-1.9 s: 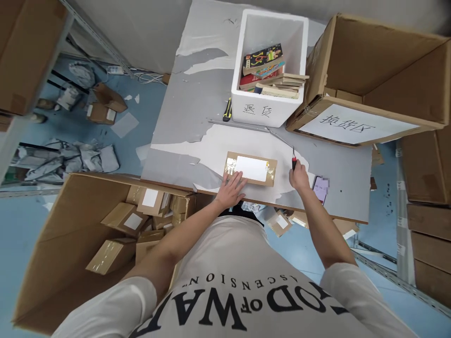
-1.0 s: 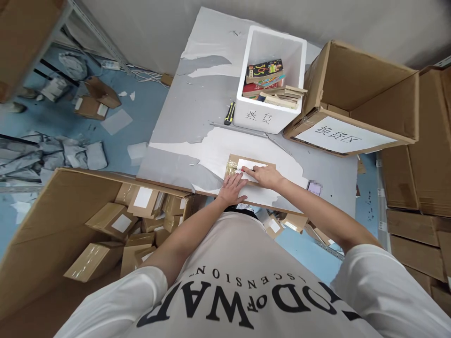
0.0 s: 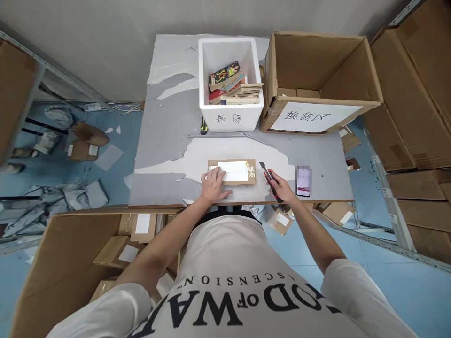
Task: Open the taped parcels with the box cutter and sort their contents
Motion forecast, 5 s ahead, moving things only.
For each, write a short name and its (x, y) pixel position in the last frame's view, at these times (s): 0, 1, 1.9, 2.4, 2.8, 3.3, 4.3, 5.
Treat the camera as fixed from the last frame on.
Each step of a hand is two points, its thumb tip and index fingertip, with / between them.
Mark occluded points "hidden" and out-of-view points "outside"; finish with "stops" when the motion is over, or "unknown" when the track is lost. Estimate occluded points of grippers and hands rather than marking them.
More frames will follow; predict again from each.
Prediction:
red and black box cutter: (271, 183) (269, 195) (260, 191) (264, 163) (249, 148) (263, 166) (264, 168) (264, 174)
left hand: (231, 191)/(225, 172) (231, 189)/(223, 163) (210, 161)/(212, 158) (212, 180)/(212, 175) (225, 193)/(223, 191) (215, 181)/(215, 173) (209, 160)/(206, 157) (223, 179)/(211, 159)
right hand: (271, 180)/(270, 170) (269, 196)/(265, 186) (259, 188)/(259, 184) (263, 160)/(264, 158) (245, 146)/(247, 145) (260, 165)/(261, 162) (263, 163)/(263, 162) (260, 170)/(260, 167)

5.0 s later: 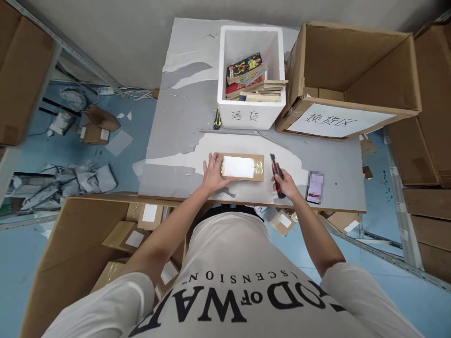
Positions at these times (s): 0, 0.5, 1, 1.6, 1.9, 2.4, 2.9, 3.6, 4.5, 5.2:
red and black box cutter: (278, 177) (274, 183) (279, 190) (289, 195) (276, 177) (277, 191) stops
left hand: (234, 179)/(223, 157) (239, 183)/(236, 155) (238, 184)/(236, 155) (238, 182)/(235, 155) (239, 177)/(235, 159) (240, 196)/(237, 176) (239, 201)/(236, 176) (221, 186)/(220, 161) (211, 176)/(217, 158) (234, 179)/(225, 161)
right hand: (273, 173)/(273, 169) (270, 183)/(273, 169) (275, 191)/(272, 175) (286, 195)/(286, 182) (278, 187)/(280, 176) (264, 170)/(269, 157) (244, 160)/(242, 157) (248, 171)/(246, 161) (257, 191)/(248, 184) (248, 178)/(260, 164)

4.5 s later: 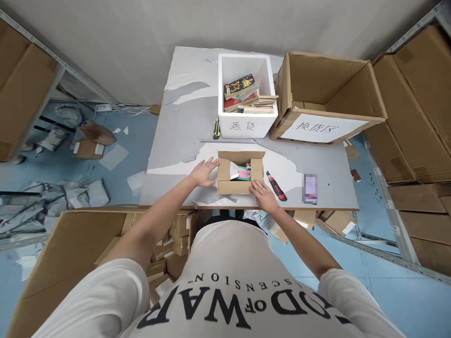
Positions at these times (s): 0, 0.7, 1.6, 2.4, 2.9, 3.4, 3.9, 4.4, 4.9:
crumpled white packing paper: (235, 170) (235, 170) (235, 170) (238, 169) (240, 163) (199, 156) (196, 179) (191, 178) (191, 178)
green product box: (245, 174) (245, 174) (245, 174) (245, 174) (245, 174) (245, 174) (245, 174) (222, 168) (237, 168)
left hand: (214, 181)/(219, 164) (236, 182)/(226, 166) (229, 173)/(226, 158) (228, 172)/(232, 173) (236, 167)/(235, 159) (200, 156)/(196, 154) (199, 178)/(194, 176) (200, 172)/(179, 159) (221, 185)/(226, 183)
right hand: (258, 193)/(249, 187) (249, 181)/(259, 168) (255, 168)/(250, 167) (252, 167)/(248, 166) (249, 164)/(251, 161) (250, 170)/(251, 162) (256, 175)/(255, 168) (232, 177)/(227, 168) (227, 171)/(223, 170)

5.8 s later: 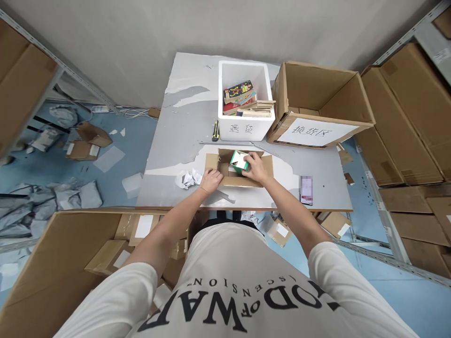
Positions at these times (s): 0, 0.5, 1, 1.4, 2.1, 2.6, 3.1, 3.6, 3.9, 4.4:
small cardboard parcel with white label: (239, 168) (233, 153) (240, 159) (239, 153) stops
green product box: (240, 162) (260, 148) (258, 188) (249, 191) (249, 186) (245, 187) (242, 189) (248, 192) (270, 194) (270, 194)
cream insulated bottle: hidden hidden hidden hidden (244, 183) (242, 184) (242, 184) (251, 170) (254, 159) (252, 158)
left hand: (219, 177)/(223, 179) (220, 165)/(224, 168) (219, 176)/(224, 160) (231, 185)/(234, 170) (237, 186)/(241, 178) (244, 196)/(243, 177) (242, 195)/(240, 178) (246, 194)/(239, 170) (251, 194)/(235, 165) (237, 185)/(239, 174)
right hand: (244, 170)/(243, 162) (265, 156)/(274, 147) (261, 199)/(266, 190) (251, 200)/(251, 192) (255, 187)/(251, 175) (245, 189)/(245, 184) (242, 190)/(244, 181) (255, 170)/(254, 159) (262, 137)/(265, 133) (279, 128)/(269, 127)

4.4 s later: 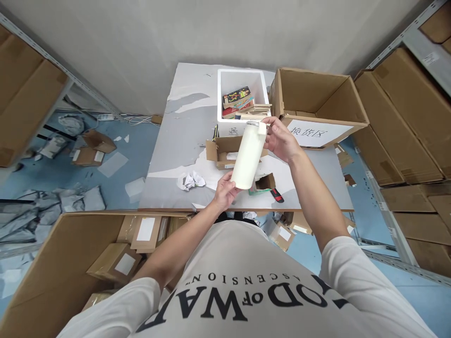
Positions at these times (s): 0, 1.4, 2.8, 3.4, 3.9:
green product box: (262, 185) (262, 185) (262, 185) (263, 183) (250, 181)
cream insulated bottle: (249, 156) (249, 161) (247, 162) (277, 171) (262, 177)
left hand: (235, 183)/(237, 173) (235, 182)/(249, 180) (230, 179)/(249, 184) (263, 198)/(255, 171) (253, 194)/(249, 176)
right hand: (271, 127)/(263, 126) (273, 136)/(255, 124) (267, 142)/(254, 129) (296, 176)/(294, 161) (271, 179)/(265, 167)

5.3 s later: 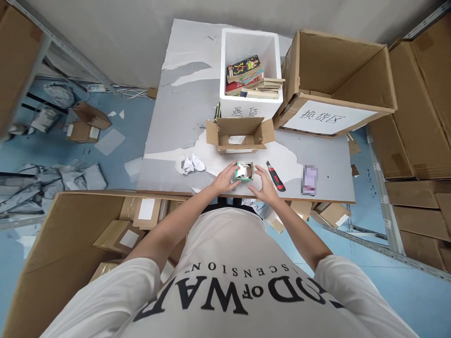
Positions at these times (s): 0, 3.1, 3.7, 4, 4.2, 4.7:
small cardboard parcel with white label: (240, 134) (240, 141) (242, 161) (241, 160) (242, 160) (242, 154)
crumpled white packing paper: (190, 164) (222, 156) (217, 174) (223, 179) stops
left hand: (240, 182)/(241, 169) (220, 161)/(219, 157) (216, 184)/(217, 165) (222, 186)/(215, 163) (222, 176)/(218, 163) (221, 169)/(216, 154)

